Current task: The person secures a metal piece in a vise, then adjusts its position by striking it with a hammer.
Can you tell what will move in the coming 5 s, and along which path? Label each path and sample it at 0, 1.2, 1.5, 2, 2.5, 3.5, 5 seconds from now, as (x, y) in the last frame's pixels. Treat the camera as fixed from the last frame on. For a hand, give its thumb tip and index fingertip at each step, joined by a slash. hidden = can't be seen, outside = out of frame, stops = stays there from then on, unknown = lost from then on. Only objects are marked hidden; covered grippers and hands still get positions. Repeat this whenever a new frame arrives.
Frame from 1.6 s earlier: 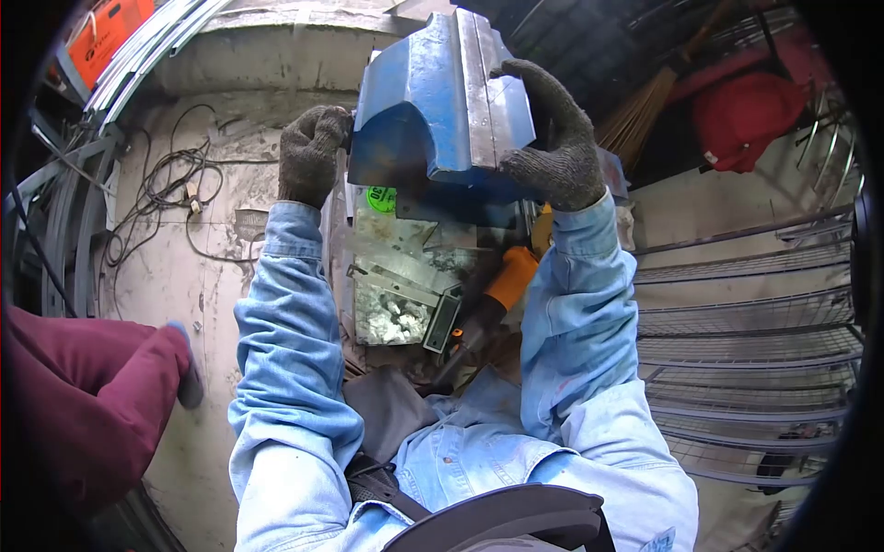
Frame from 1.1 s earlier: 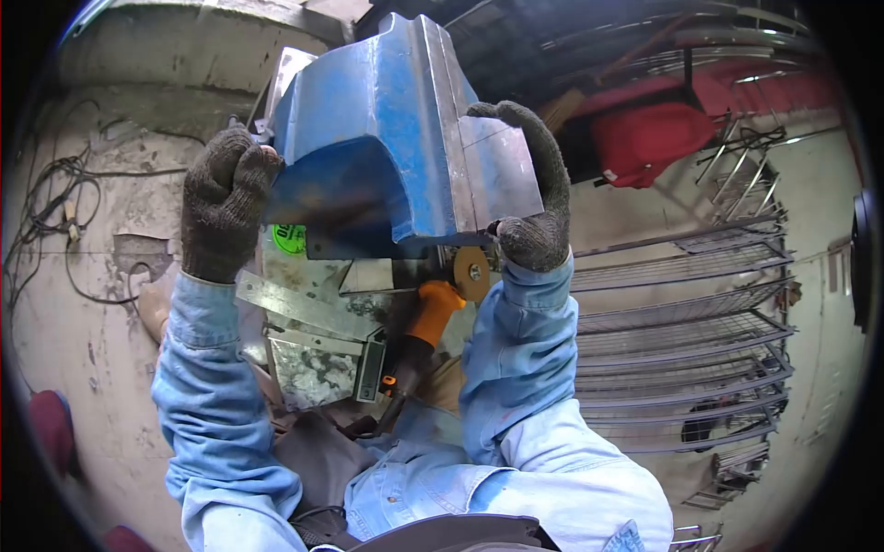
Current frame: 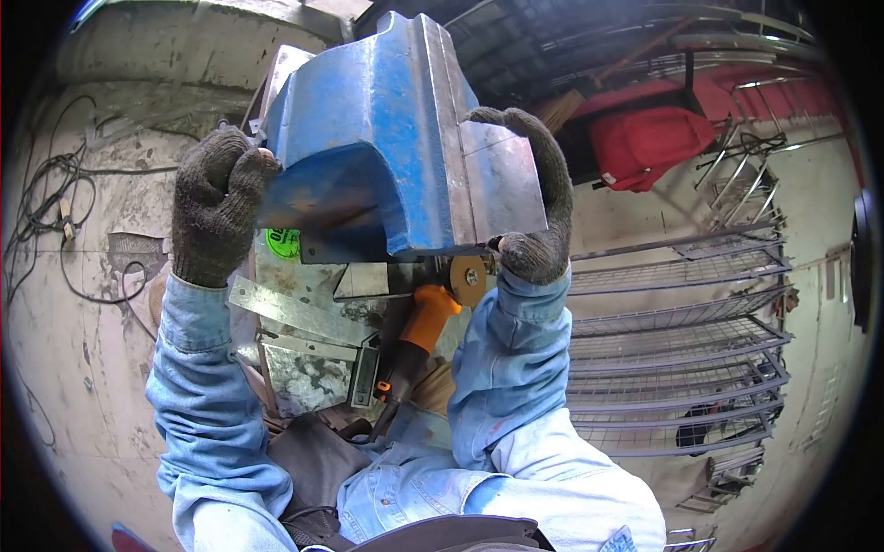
flat steel plate: (504, 179) (507, 177) (504, 176) (499, 176) (503, 176) (510, 180) (448, 121)
vise handle bar: (261, 152) (258, 146) (250, 151) (233, 163) (208, 182) (214, 179) hidden
left hand: (263, 150)/(261, 174) (265, 151)/(271, 167) (261, 142)/(277, 158) (278, 198)/(304, 163) (288, 255)/(299, 220) (287, 298)/(295, 230) (279, 253)/(291, 211)
right hand: (495, 258)/(512, 113) (496, 246)/(511, 111) (494, 249)/(508, 112) (504, 253)/(509, 113) (491, 252)/(508, 110) (490, 246)/(509, 111) (560, 286)/(582, 184)

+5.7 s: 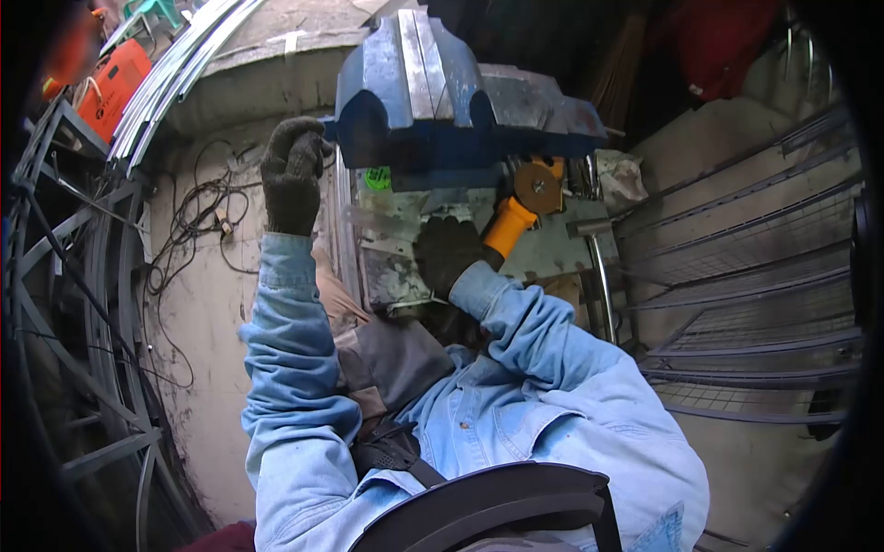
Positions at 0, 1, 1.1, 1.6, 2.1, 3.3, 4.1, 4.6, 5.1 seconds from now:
narrow flat metal strip: hidden (391, 246) (388, 246) (378, 225) (453, 185) (431, 32) (423, 44) (430, 32) (424, 33)
left hand: (309, 138)/(319, 126) (315, 137)/(321, 129) (315, 137)/(322, 130) (313, 139)/(319, 130) (315, 140)/(322, 132) (319, 154)/(318, 133) (320, 152)/(315, 130) (321, 155)/(316, 130) (325, 159)/(316, 133)
right hand: (429, 254)/(432, 247) (421, 255)/(422, 245) (418, 252)/(419, 244) (416, 257)/(420, 249) (439, 222)/(434, 216) (481, 61)/(468, 34) (474, 64)/(466, 38) stops

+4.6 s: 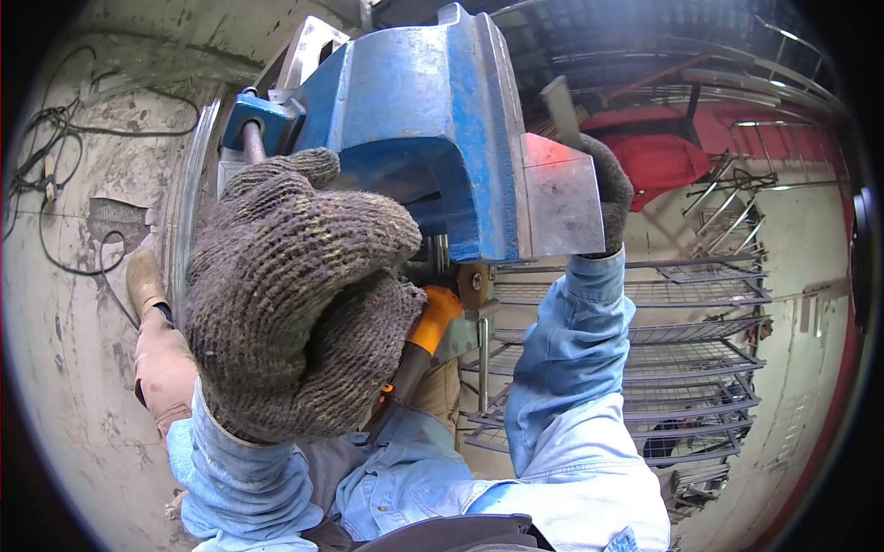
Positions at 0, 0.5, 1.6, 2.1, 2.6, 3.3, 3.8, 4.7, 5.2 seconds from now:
vise handle bar: (253, 145) (247, 147) (251, 146) (252, 150) (254, 149) (248, 148) (247, 147) (384, 218) (348, 183)
narrow flat metal strip: (562, 112) (561, 110) (575, 117) (629, 221) (612, 229) (622, 231) (612, 228) (507, 350) (479, 315)
left hand: (375, 295)/(395, 230) (369, 296)/(396, 244) (358, 293)/(390, 238) (351, 289)/(392, 236) (351, 283)/(396, 235) (365, 285)/(398, 236) (353, 285)/(395, 238) (365, 253)/(386, 216) (333, 238)/(294, 183)
right hand: (554, 171)/(569, 138) (550, 176)/(564, 139) (572, 170)/(585, 147) (602, 236)/(624, 219) (596, 238)/(613, 224) (595, 241)/(613, 225) (586, 238)/(606, 225) (502, 371)/(509, 355) (465, 344)/(466, 334)

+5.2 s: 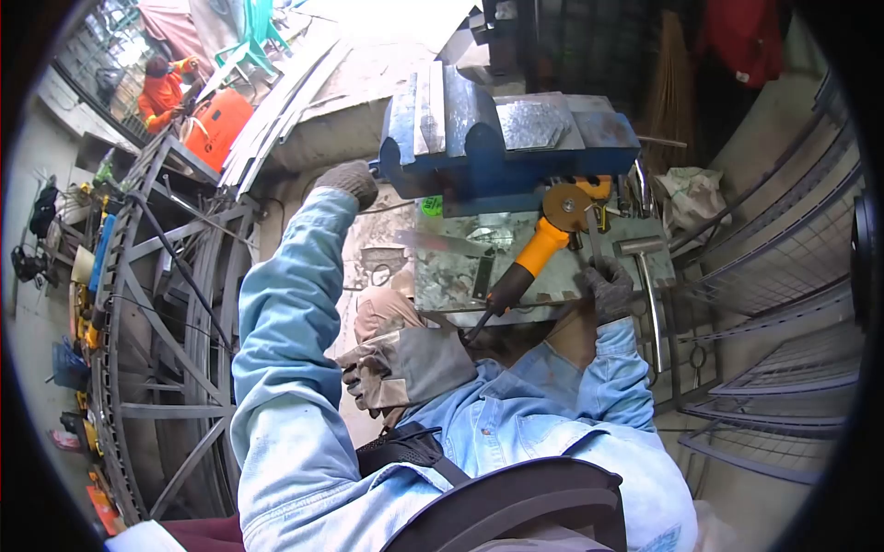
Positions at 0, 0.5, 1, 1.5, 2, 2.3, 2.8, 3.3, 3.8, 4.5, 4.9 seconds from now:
vise handle bar: (370, 168) (357, 183) (370, 196) (368, 204) (374, 212) (377, 211) stops
narrow flat metal strip: (595, 240) (585, 242) (522, 261) (455, 280) (447, 281) (447, 277) (456, 271) hidden hidden (477, 259) (477, 259)
left hand: (359, 182)/(360, 176) (347, 207)/(337, 210) (376, 227)/(369, 236) (378, 247)/(362, 250) (391, 248)/(378, 253) (389, 244)/(381, 252) (394, 242)/(387, 257) (394, 249)/(390, 252) (395, 247)/(394, 255) stops
right hand: (586, 271)/(591, 262) (582, 273)/(588, 265) (563, 275)/(563, 272) (482, 270)/(476, 266) (485, 274)/(482, 268) (484, 268)/(480, 262) (478, 265)/(477, 261) (494, 276)/(488, 250) (484, 263)/(481, 247) (632, 308)/(645, 300) (629, 286)/(626, 290)

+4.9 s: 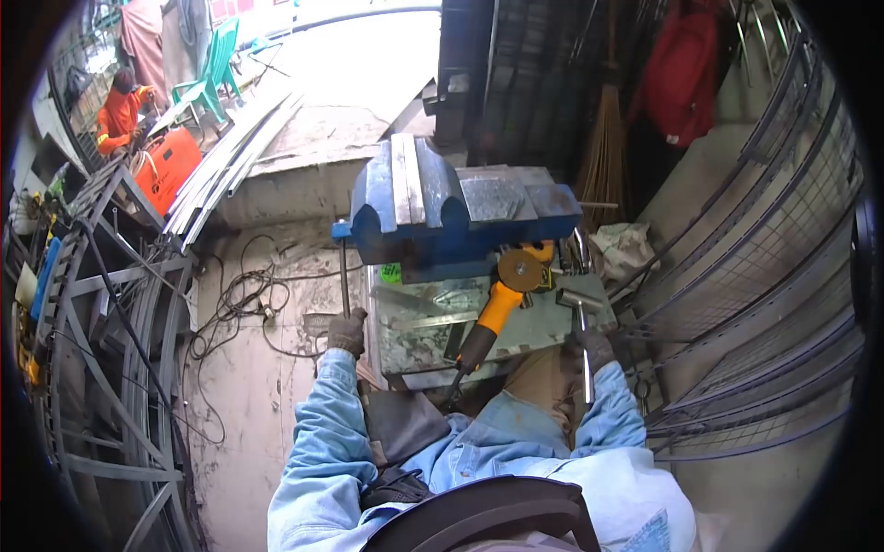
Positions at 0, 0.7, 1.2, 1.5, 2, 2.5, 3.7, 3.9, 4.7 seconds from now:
steel T-shaped hammer: (583, 334) (589, 299) (536, 265) (466, 263) (484, 257) (500, 235) (455, 224) (503, 191) (533, 148)
right hand: (577, 333)/(575, 337) (616, 267)/(597, 259) (530, 233)/(529, 246) (460, 218)/(459, 223) (480, 209)/(485, 215) (495, 198)/(497, 199) (424, 196)/(430, 184) (476, 149)/(482, 140) (483, 122)/(484, 109)

